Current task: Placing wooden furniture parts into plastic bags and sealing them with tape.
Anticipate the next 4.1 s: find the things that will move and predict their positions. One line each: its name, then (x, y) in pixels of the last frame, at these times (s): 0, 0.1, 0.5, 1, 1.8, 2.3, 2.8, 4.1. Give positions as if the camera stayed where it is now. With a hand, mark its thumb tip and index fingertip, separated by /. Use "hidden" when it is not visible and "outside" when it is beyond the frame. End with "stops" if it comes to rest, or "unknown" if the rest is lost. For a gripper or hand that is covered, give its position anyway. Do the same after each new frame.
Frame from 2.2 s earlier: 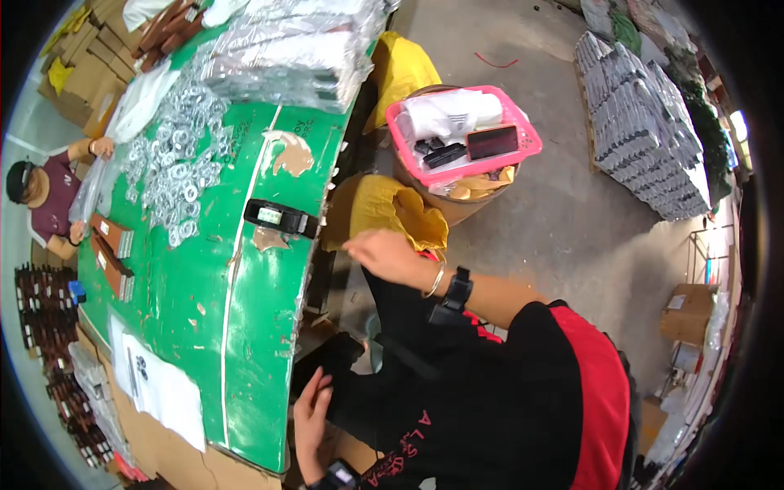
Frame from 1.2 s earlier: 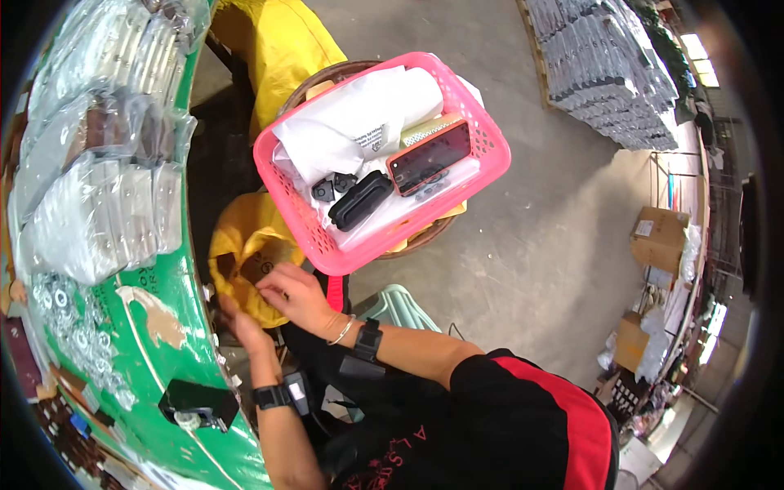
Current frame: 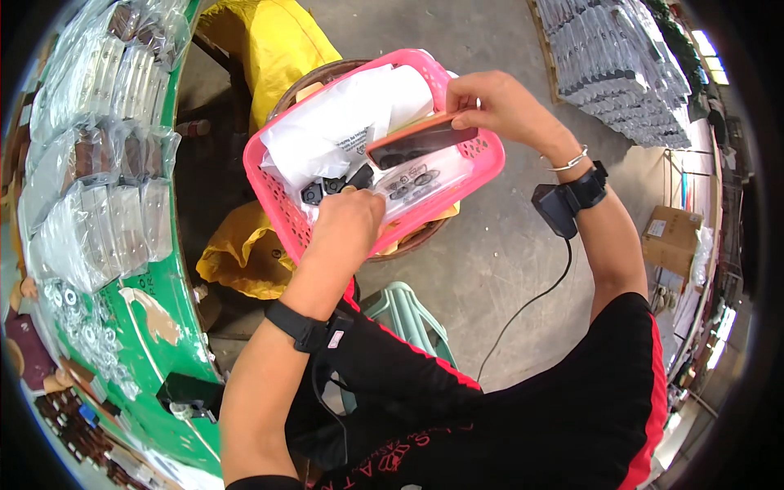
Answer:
smartphone in orange case: (421, 140) (413, 126) (435, 102) (452, 98) (425, 116) (456, 98) (559, 76) (413, 160)
clear plastic bag with warning symbols: (414, 186) (411, 181) (421, 177) (421, 176) (449, 172) (356, 190) (393, 102) (364, 168)
left hand: (373, 222)/(377, 203) (377, 223)/(379, 206) (393, 212)/(389, 197) (395, 191)/(385, 188) (364, 197)/(356, 201) (188, 155)/(197, 164) (271, 34)/(262, 25) (413, 225)/(394, 193)
right hand: (456, 123)/(459, 111) (463, 115)/(465, 104) (488, 112)/(490, 107) (497, 117)/(498, 112) (465, 131)/(470, 123) (480, 112)/(483, 107) (597, 117)/(590, 109) (444, 127)/(445, 116)

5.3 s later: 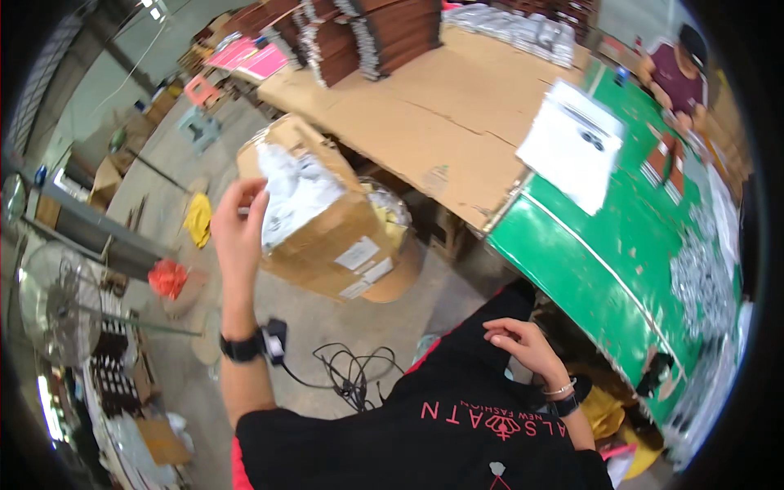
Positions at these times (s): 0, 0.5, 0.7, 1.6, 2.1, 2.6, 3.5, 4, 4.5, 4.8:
thin translucent plastic sheet: (292, 184) (261, 173) (306, 166) (437, 143) (342, 200) (286, 237) hidden hidden hidden hidden
left hand: (264, 200)/(260, 187) (245, 191)/(243, 185) (310, 198)/(311, 186) (394, 158)/(409, 125) (306, 206)/(305, 190) (266, 233)/(279, 225) (347, 400)/(346, 393) (296, 451)/(302, 449) (223, 479)/(232, 480) (144, 439)/(150, 440)
right hand: (491, 342)/(485, 328) (467, 317)/(460, 307) (439, 289)/(424, 257) (558, 261)/(548, 254) (486, 192)/(477, 190) (548, 215)/(534, 217) (241, 362)/(251, 372) (180, 393)/(189, 398) (141, 425)/(149, 428) (117, 384)/(123, 387)

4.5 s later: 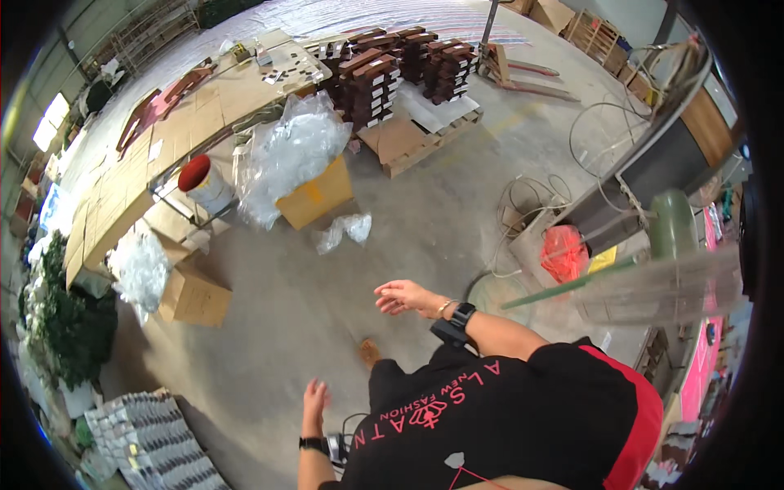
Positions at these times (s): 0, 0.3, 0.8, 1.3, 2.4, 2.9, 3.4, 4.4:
crisscrossed stack of brown wooden parts: (374, 73) (374, 73) (374, 73) (374, 73) (365, 87) (364, 94) (360, 111) (374, 85)
brown wooden part with white label: hidden hidden (369, 70) (369, 70) (355, 73) (360, 97) (373, 117) (384, 87)
left hand: (324, 383)/(319, 377) (334, 239)/(330, 233) (349, 143)/(347, 150) (361, 127)/(361, 131) (351, 124)/(354, 128) (345, 147)/(345, 149) (351, 155)/(351, 157) (370, 153)/(369, 154)
right hand: (382, 291)/(377, 294) (424, 196)/(418, 201) (413, 115)/(410, 122) (402, 103)/(402, 109) (382, 110)/(385, 113) (385, 121)/(386, 121) (400, 163)/(397, 160) (434, 129)/(431, 131)

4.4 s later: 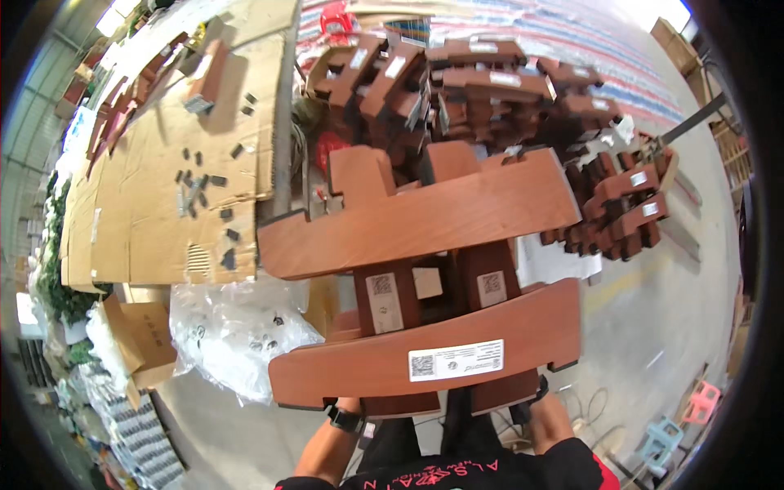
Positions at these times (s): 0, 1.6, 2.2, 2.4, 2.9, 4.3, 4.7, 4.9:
crisscrossed stack of brown wooden parts: (426, 282) outside outside outside hidden outside stops
brown wooden part with white label: (426, 353) outside outside outside hidden outside stops
left hand: (365, 361)/(369, 351) outside outside outside outside outside stops
right hand: (495, 356)/(492, 341) (233, 473)/(230, 472) outside outside outside outside stops

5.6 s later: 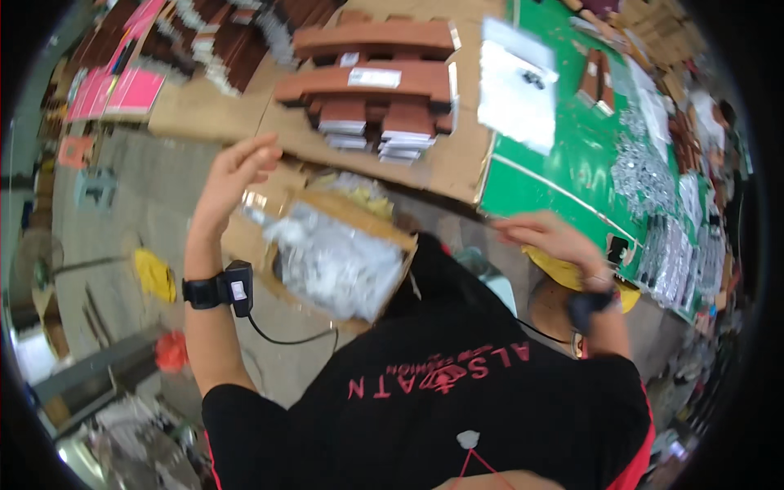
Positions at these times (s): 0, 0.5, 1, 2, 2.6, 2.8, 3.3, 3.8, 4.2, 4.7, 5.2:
thin translucent plastic sheet: (328, 255) (328, 255) (325, 264) (543, 202) (556, 190) (557, 183) (553, 200) (553, 200) (553, 200) (553, 200) (551, 190)
brown wooden part with white label: (365, 81) (365, 81) (365, 81) (365, 81) (365, 81) (365, 81) (365, 81) (352, 73) (406, 34) (567, 166) (561, 177)
left hand: (267, 155)/(276, 147) (335, 232)/(321, 218) (300, 248)/(292, 237) (551, 211)/(564, 195) (532, 195)/(556, 173) (535, 208)/(550, 183) (539, 218)/(546, 188) (537, 218)/(546, 186) (535, 219)/(543, 189) (528, 214)/(543, 194) (538, 228)/(546, 220)
right hand: (508, 235)/(498, 227) (512, 252)/(486, 253) (517, 232)/(500, 237) (561, 203)/(554, 210) (548, 214)/(563, 185) (546, 209)/(563, 180) (527, 155)/(521, 116) (397, 99)/(386, 45) (460, 89)/(453, 28) (571, 207)/(583, 176) (569, 212)/(581, 184)

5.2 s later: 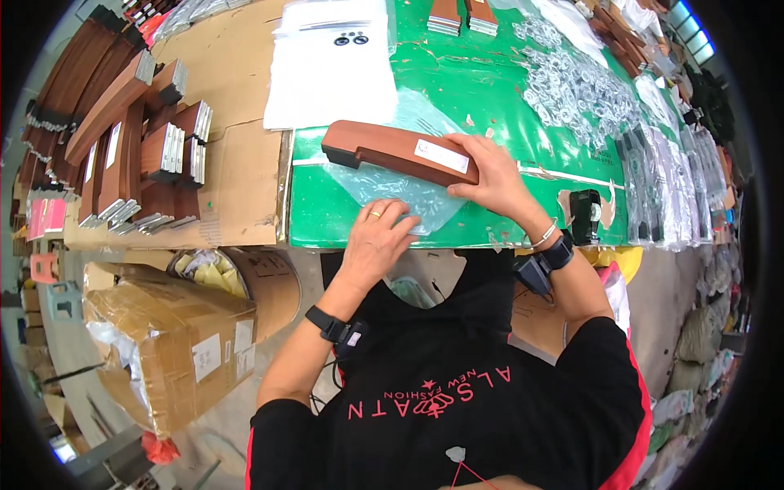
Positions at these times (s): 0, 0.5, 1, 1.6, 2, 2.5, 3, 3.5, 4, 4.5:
thin translucent plastic sheet: (404, 171) (409, 167) (416, 159) (414, 135) (414, 135) (414, 135) (423, 143) (416, 173) (393, 198) hidden
brown wooden part with white label: (399, 146) (392, 167) (434, 106) (400, 165) (396, 170) (464, 109) (479, 113) (479, 102) (391, 165) (393, 188)
brown wooden furniture part: (397, 165) (390, 186) (407, 192) (407, 192) (407, 192) (407, 192) (407, 192) (407, 192) hidden hidden
brown wooden furniture part: (398, 159) (391, 181) (425, 125) (398, 183) (395, 185) (415, 175) (423, 185) (423, 185) (423, 185) hidden
left hand: (410, 236)/(416, 220) (403, 239)/(406, 231) (418, 176)/(412, 168) (272, 157)/(273, 145) (295, 210)/(296, 199) (403, 195)/(424, 159) (415, 140)/(420, 105) (411, 191)/(415, 182) (414, 228)/(419, 219) (467, 261)/(496, 242)
right hand: (453, 191)/(449, 139) (442, 203)/(438, 153) (473, 179)/(478, 121) (455, 207)/(451, 154) (448, 205)/(440, 156) (486, 175)/(500, 130) (494, 181)/(508, 140) (497, 172)/(509, 126) (439, 204)/(435, 144) (448, 212)/(433, 163)

